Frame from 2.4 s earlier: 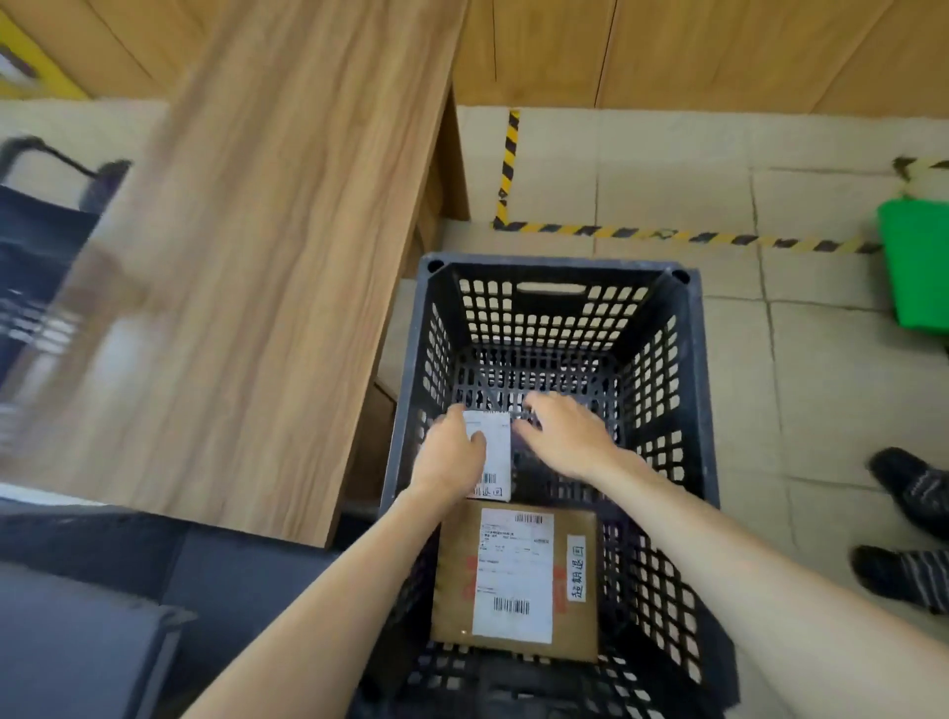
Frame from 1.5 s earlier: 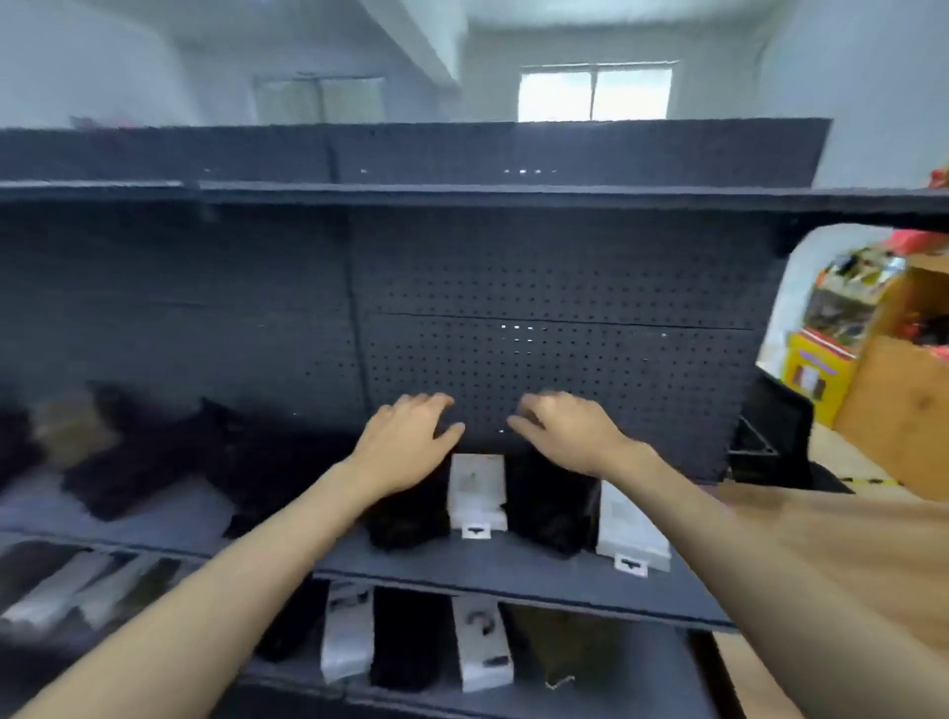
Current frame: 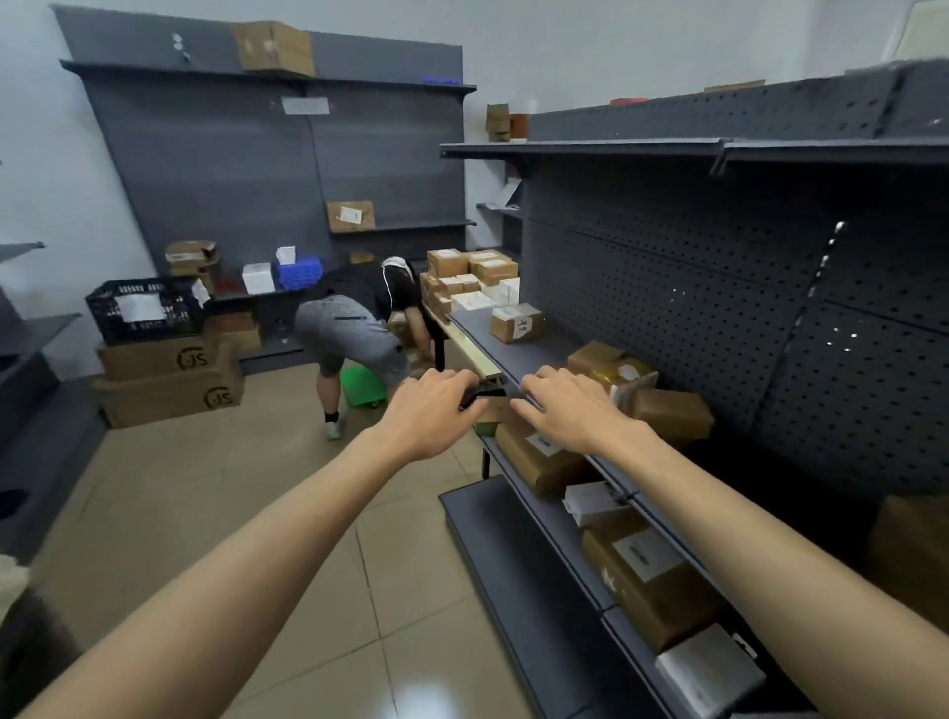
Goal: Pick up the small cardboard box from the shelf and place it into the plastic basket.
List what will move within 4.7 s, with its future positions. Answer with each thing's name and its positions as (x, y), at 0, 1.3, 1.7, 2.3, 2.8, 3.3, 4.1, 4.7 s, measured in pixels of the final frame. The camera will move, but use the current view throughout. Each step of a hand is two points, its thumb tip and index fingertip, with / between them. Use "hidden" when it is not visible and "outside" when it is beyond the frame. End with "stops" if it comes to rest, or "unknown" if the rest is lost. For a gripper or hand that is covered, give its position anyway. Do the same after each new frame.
small brown cardboard box with white label: hidden (577, 342) (579, 342) (570, 347) (569, 344) (560, 345) (551, 346) (552, 353)
left hand: (487, 397)/(474, 386) (549, 342)/(559, 335) (569, 348)/(575, 348) (562, 338)/(557, 352) (559, 339)/(574, 338) (552, 331)/(558, 347) (545, 330)/(550, 346) (546, 340)/(552, 353)
right hand: (511, 394)/(523, 394) (566, 348)/(583, 351) (580, 349)/(597, 353) (583, 348)/(594, 352) (576, 344)/(590, 352) (564, 353)/(586, 357) (559, 354)/(561, 357) (558, 358)/(569, 364)

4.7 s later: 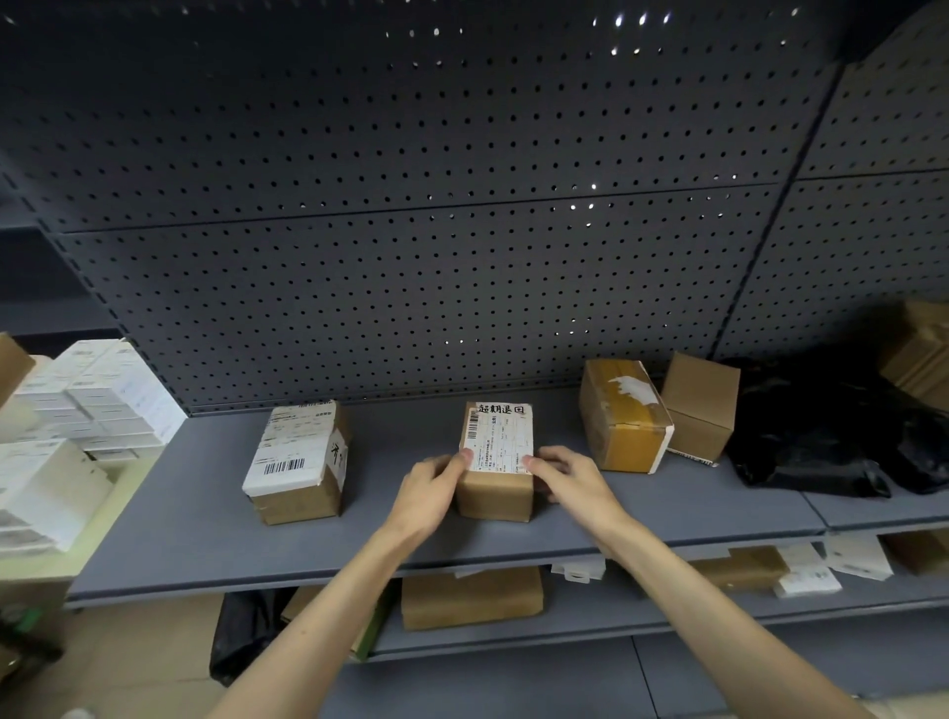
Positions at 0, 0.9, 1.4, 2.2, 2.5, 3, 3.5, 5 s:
small brown cardboard box with white label: (497, 460) (506, 461) (506, 350) (563, 214) (839, 183) outside hidden hidden
left hand: (467, 450)/(471, 456) (465, 446)/(468, 455) (460, 359)/(443, 333) (502, 230)/(491, 189) (744, 190)/(749, 149) outside outside outside
right hand: (522, 458)/(529, 450) (541, 443)/(541, 442) (554, 354)/(555, 330) (637, 225)/(620, 207) outside unknown

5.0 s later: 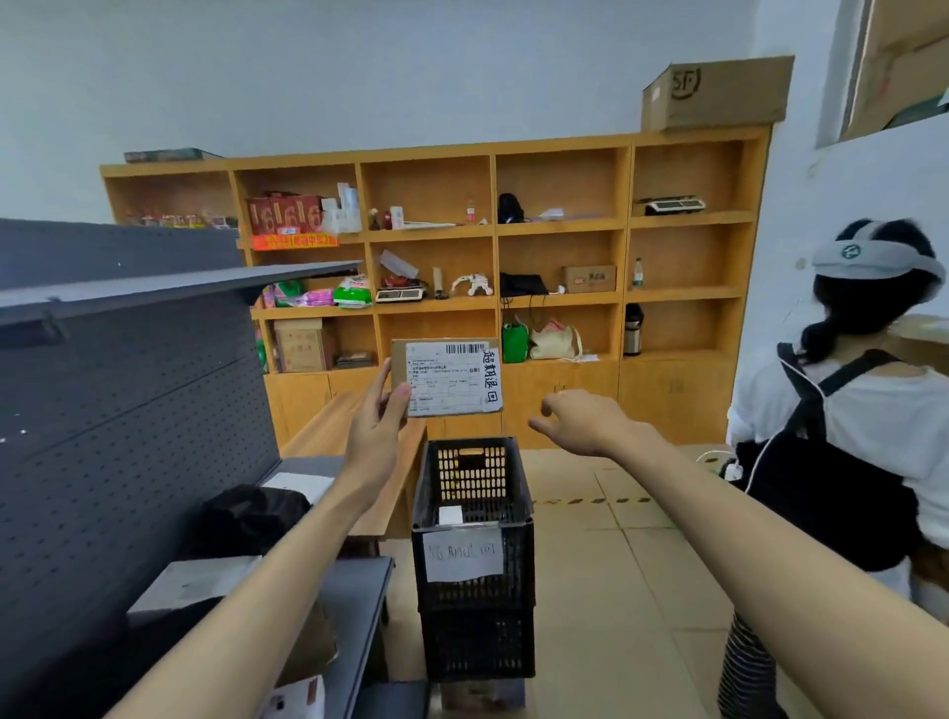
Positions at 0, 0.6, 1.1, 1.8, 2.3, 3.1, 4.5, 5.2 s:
small brown cardboard box with white label: (448, 377) (448, 358) (445, 359) (475, 413) (483, 489) (478, 484) hidden hidden
left hand: (405, 385)/(385, 357) (421, 367)/(409, 353) (427, 369)/(423, 361) (462, 423)/(459, 423) (471, 497)/(469, 503) (460, 468)/(456, 471) outside unknown
right hand: (528, 417)/(546, 417) (496, 397)/(510, 401) (485, 392)/(496, 399) (486, 421)/(487, 431) (501, 498)/(501, 505) (485, 465)/(487, 470) outside unknown

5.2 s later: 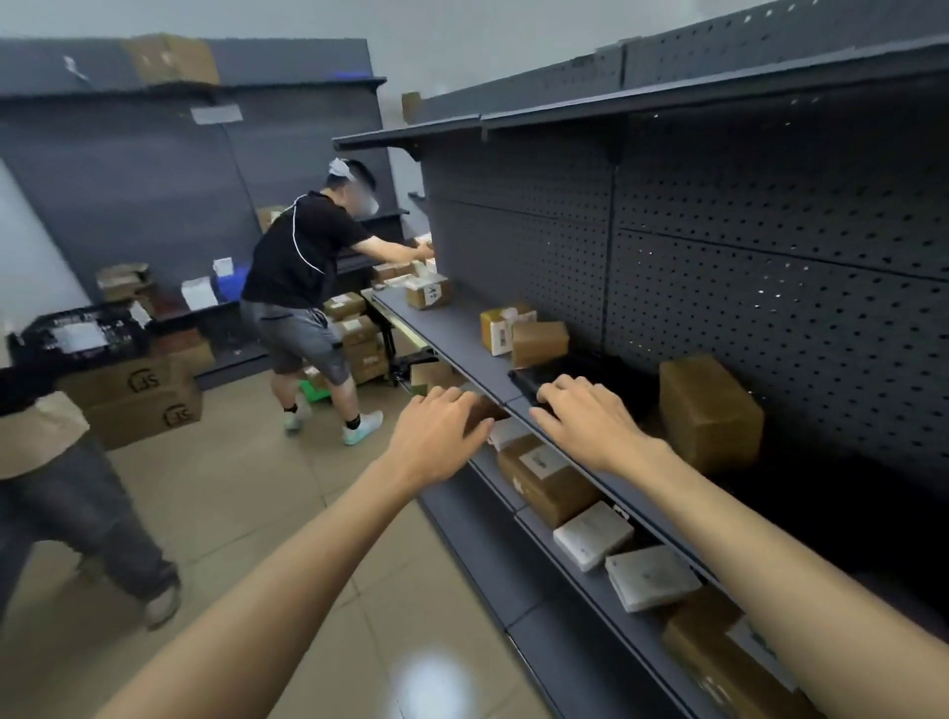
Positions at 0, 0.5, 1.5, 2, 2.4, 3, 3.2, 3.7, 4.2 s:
yellow-taped cardboard box with white label: (506, 328) (506, 328) (506, 328) (499, 320) (499, 321) (484, 333) (486, 323) (477, 250) (476, 246)
left hand: (492, 417)/(477, 406) (400, 349)/(394, 345) (476, 309)/(483, 307) (479, 308)/(490, 313) (474, 299)/(480, 316) (465, 316)/(475, 329) (465, 312)/(478, 317) (457, 259)/(467, 240) (459, 256)/(469, 238)
right hand: (533, 404)/(541, 399) (423, 349)/(436, 348) (479, 321)/(488, 330) (489, 327)/(492, 338) (501, 324)/(501, 335) (483, 330)/(491, 340) (482, 324)/(491, 330) (472, 263)/(489, 250) (473, 260)/(490, 248)

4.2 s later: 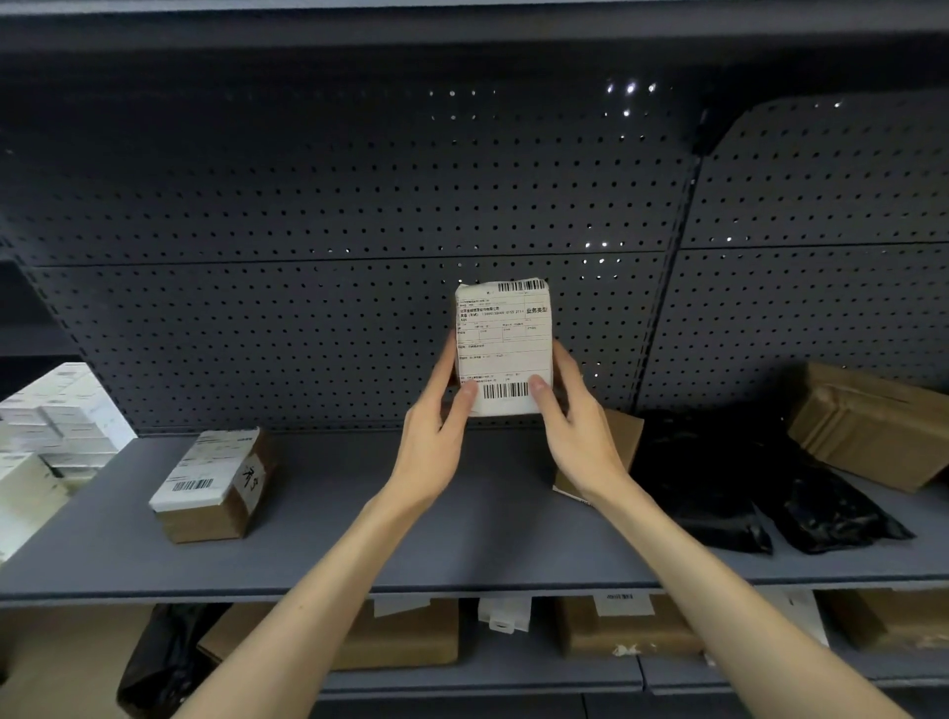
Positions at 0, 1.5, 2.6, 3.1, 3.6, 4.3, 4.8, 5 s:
yellow-taped cardboard box with white label: (504, 347) (485, 466) stops
small cardboard box with white label and handwriting: (617, 445) (607, 452) (573, 469) (556, 462) (567, 482) (589, 456) (603, 417) (584, 421)
left hand: (473, 383)/(457, 334) (604, 466)/(583, 445) (562, 471)/(545, 454) (555, 458)/(532, 442) (559, 478)/(550, 486) (558, 451)/(555, 430) (568, 432)/(530, 432) (601, 452)/(572, 437)
right hand: (534, 378)/(541, 339) (633, 460)/(647, 454) (599, 466)/(607, 458) (594, 464)/(587, 475) (595, 482)/(592, 480) (626, 440)/(635, 421) (637, 433)/(632, 427) (616, 446)/(611, 434)

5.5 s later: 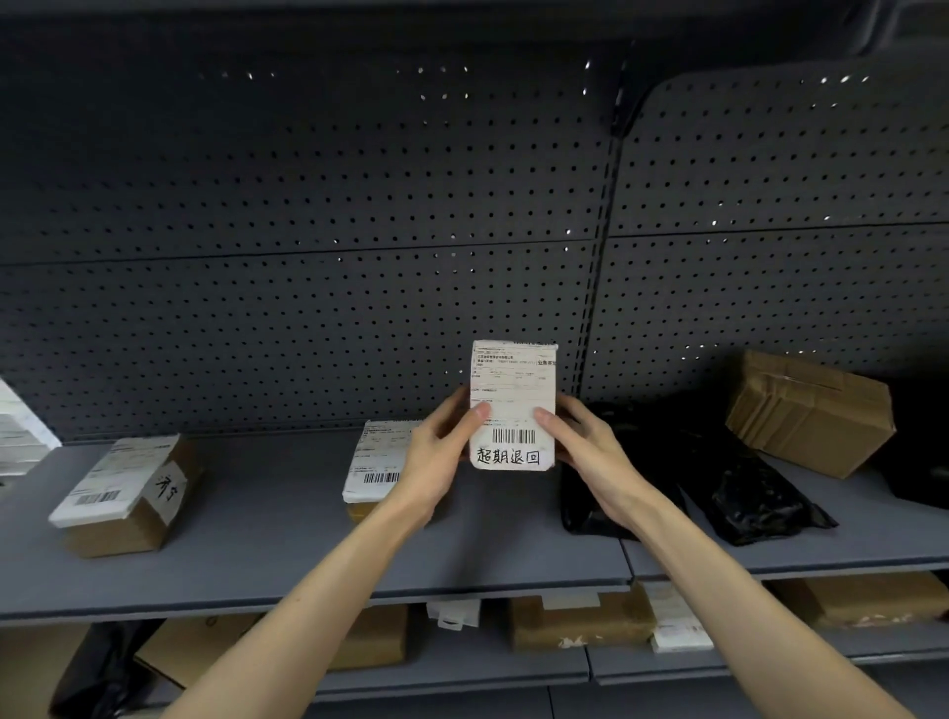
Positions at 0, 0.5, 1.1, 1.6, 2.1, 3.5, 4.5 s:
small cardboard box with white label and handwriting: (513, 405) (493, 295) (523, 249) (939, 261) hidden hidden outside
left hand: (486, 411)/(484, 390) (463, 297)/(462, 270) (486, 253)/(482, 215) (872, 251)/(874, 213) outside outside outside
right hand: (533, 408)/(535, 388) (522, 301)/(518, 278) (575, 243)/(563, 237) outside unknown

